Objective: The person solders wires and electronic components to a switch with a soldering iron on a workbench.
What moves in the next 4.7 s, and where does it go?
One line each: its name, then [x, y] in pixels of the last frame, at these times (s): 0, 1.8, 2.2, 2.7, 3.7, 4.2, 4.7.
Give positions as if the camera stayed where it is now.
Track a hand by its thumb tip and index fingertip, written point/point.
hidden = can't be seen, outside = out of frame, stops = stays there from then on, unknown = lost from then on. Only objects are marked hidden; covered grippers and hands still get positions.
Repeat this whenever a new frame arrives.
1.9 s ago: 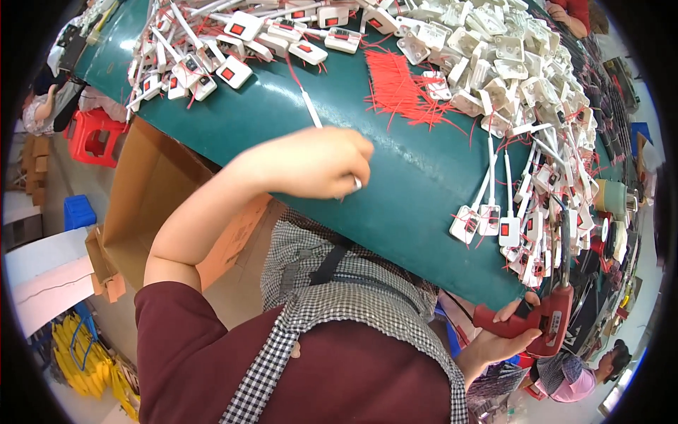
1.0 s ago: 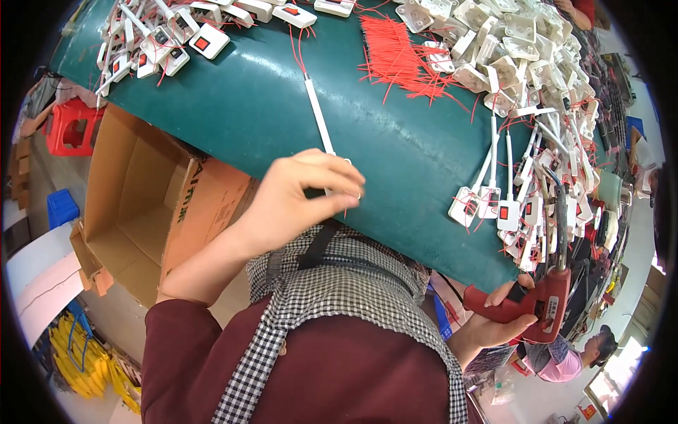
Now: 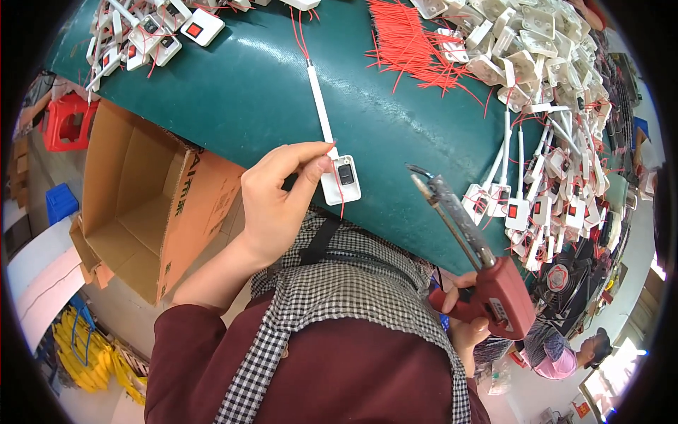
red soldering gun: [500, 293] [473, 278] [498, 279] [515, 288] [479, 287] [467, 284] [467, 283]
right hand: [489, 331]/[464, 270] [455, 316]/[449, 250] [482, 312]/[470, 253] [503, 315]/[498, 262] [468, 328]/[456, 257] [449, 323]/[444, 253] [447, 320]/[441, 252]

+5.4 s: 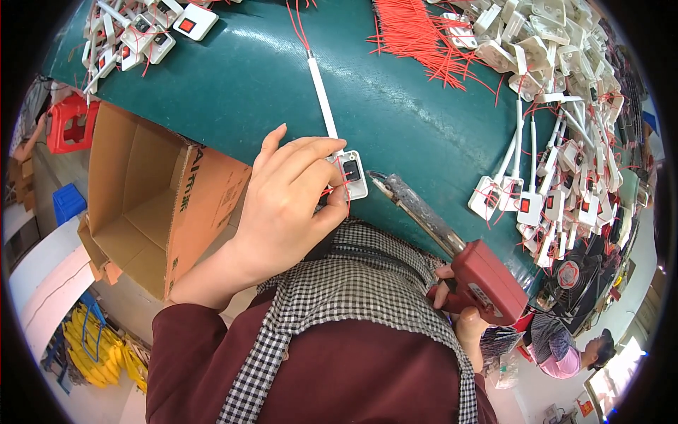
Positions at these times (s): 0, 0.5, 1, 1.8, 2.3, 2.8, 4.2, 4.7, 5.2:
red soldering gun: [484, 278] [493, 278] [538, 282] [552, 291] [550, 296] [550, 296] [480, 293] [487, 293] [480, 291]
white switch housing with stem: [351, 176] [349, 176] [389, 183] [485, 221] stops
short red wire: [328, 189] [326, 190] [362, 197] [464, 220] stops
left hand: [327, 188]/[329, 185] [327, 189]/[327, 185] [371, 197]/[371, 190] outside outside [384, 210]/[384, 207] [355, 201]/[353, 199] stops
right hand: [466, 320]/[460, 246] [474, 320]/[466, 250] [528, 310]/[531, 255] [541, 311]/[543, 270] [536, 317]/[547, 273] [536, 318]/[541, 271] [459, 329]/[458, 262] [468, 332]/[466, 260] [458, 329]/[458, 260]

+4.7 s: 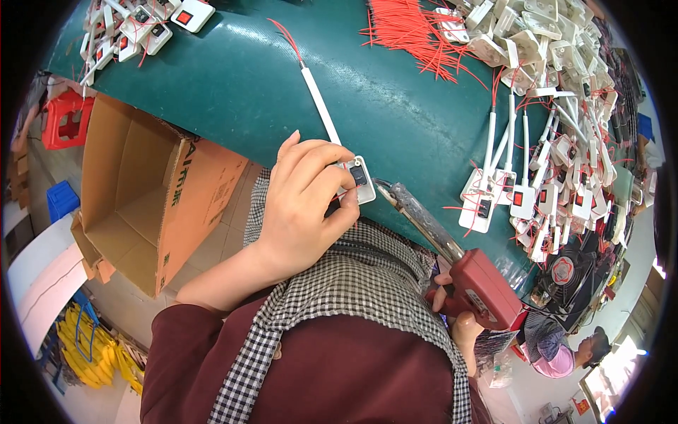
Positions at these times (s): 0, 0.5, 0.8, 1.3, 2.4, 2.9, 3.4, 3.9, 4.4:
red soldering gun: [481, 285] [473, 284] [474, 284] [481, 285] [529, 364] [564, 332] [558, 304] [504, 300] [478, 286]
left hand: [345, 192]/[343, 190] [344, 191]/[342, 188] [345, 191]/[343, 189] [342, 191]/[337, 189] [300, 203]/[317, 198] [345, 210]/[354, 208] [328, 172]/[340, 163] [345, 169]/[343, 161] [350, 179]/[346, 171]
right hand: [462, 324]/[459, 253] [452, 322]/[450, 253] [454, 323]/[451, 252] [463, 323]/[461, 253] [537, 356]/[541, 343] [559, 346]/[559, 294] [549, 329]/[547, 273] [491, 338]/[477, 268] [451, 325]/[462, 253]

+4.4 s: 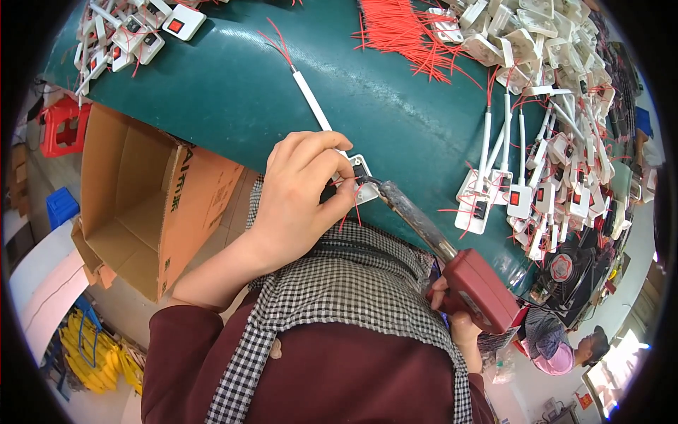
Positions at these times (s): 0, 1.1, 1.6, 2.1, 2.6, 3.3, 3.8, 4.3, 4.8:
red soldering gun: [476, 286] [478, 283] [471, 283] [485, 281] [486, 280] [487, 279] [503, 279] [502, 278] [507, 281]
white switch housing with stem: [359, 180] [359, 182] [358, 182] [359, 183] [359, 182] [354, 183] [353, 183] [346, 176] [344, 173]
left hand: [345, 183]/[341, 176] [347, 188]/[343, 180] [346, 189]/[343, 182] [347, 189]/[343, 180] [346, 188]/[342, 180] [337, 190]/[348, 162] [339, 198]/[359, 159] [341, 181]/[359, 167] [330, 181]/[355, 155]
right hand: [448, 325]/[459, 253] [459, 321]/[455, 249] [446, 322]/[455, 251] [463, 323]/[461, 249] [464, 321]/[463, 251] [467, 319]/[463, 250] [486, 317]/[476, 253] [485, 315]/[475, 252] [494, 317]/[478, 256]

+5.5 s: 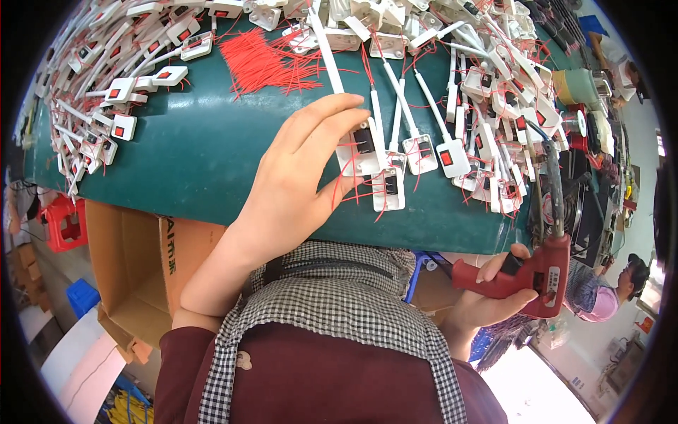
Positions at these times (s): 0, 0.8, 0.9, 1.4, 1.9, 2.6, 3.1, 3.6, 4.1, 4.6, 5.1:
red soldering gun: [543, 273] [540, 247] [539, 249] [537, 248] [536, 249] [535, 255] [505, 258] [428, 267] [426, 266] [420, 266] [419, 264]
white switch housing with stem: [360, 147] [455, 160] stops
white switch housing with stem: [169, 75] [169, 75] [173, 77] [174, 84] [247, 177] [262, 210] [261, 209] [268, 208] stops
left hand: [350, 177]/[364, 117] [162, 91]/[166, 69] [171, 87]/[173, 65] [176, 87]/[184, 74] [269, 184]/[268, 179] [281, 227]/[278, 218] [252, 213]/[250, 202] [265, 213]/[258, 209] [263, 220]/[257, 216] [264, 217]/[255, 218] unknown
right hand: [538, 297]/[530, 244] [535, 275]/[522, 226] [536, 278]/[519, 229] [534, 276]/[524, 229] [534, 277]/[522, 232] [531, 282]/[512, 229] [497, 294]/[487, 229] [408, 315]/[402, 241] [404, 313]/[400, 243] [399, 307]/[400, 236] [398, 309]/[398, 235]

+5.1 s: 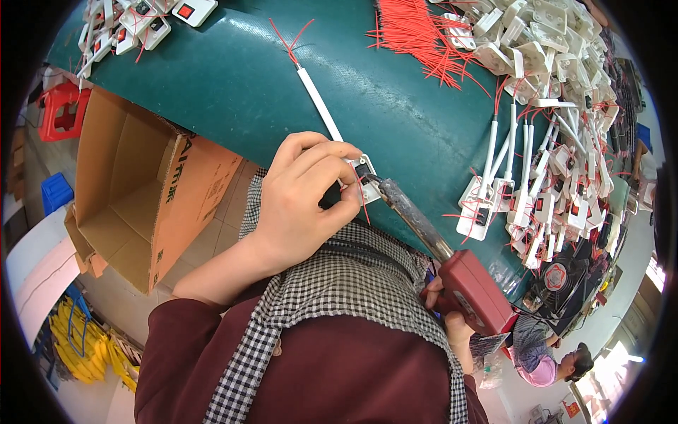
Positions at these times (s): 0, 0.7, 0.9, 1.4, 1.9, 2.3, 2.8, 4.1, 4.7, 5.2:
red soldering gun: [471, 288] [477, 287] [484, 288] [501, 287] [502, 289] [503, 290] [506, 290] [468, 293] [465, 290] [479, 291]
right hand: [446, 323]/[455, 253] [458, 326]/[454, 253] [462, 326]/[455, 256] [482, 322]/[473, 259] [482, 323]/[475, 259] [485, 325]/[482, 259] [488, 326]/[480, 259] [439, 327]/[450, 261] [437, 325]/[450, 262] [460, 329]/[457, 256]

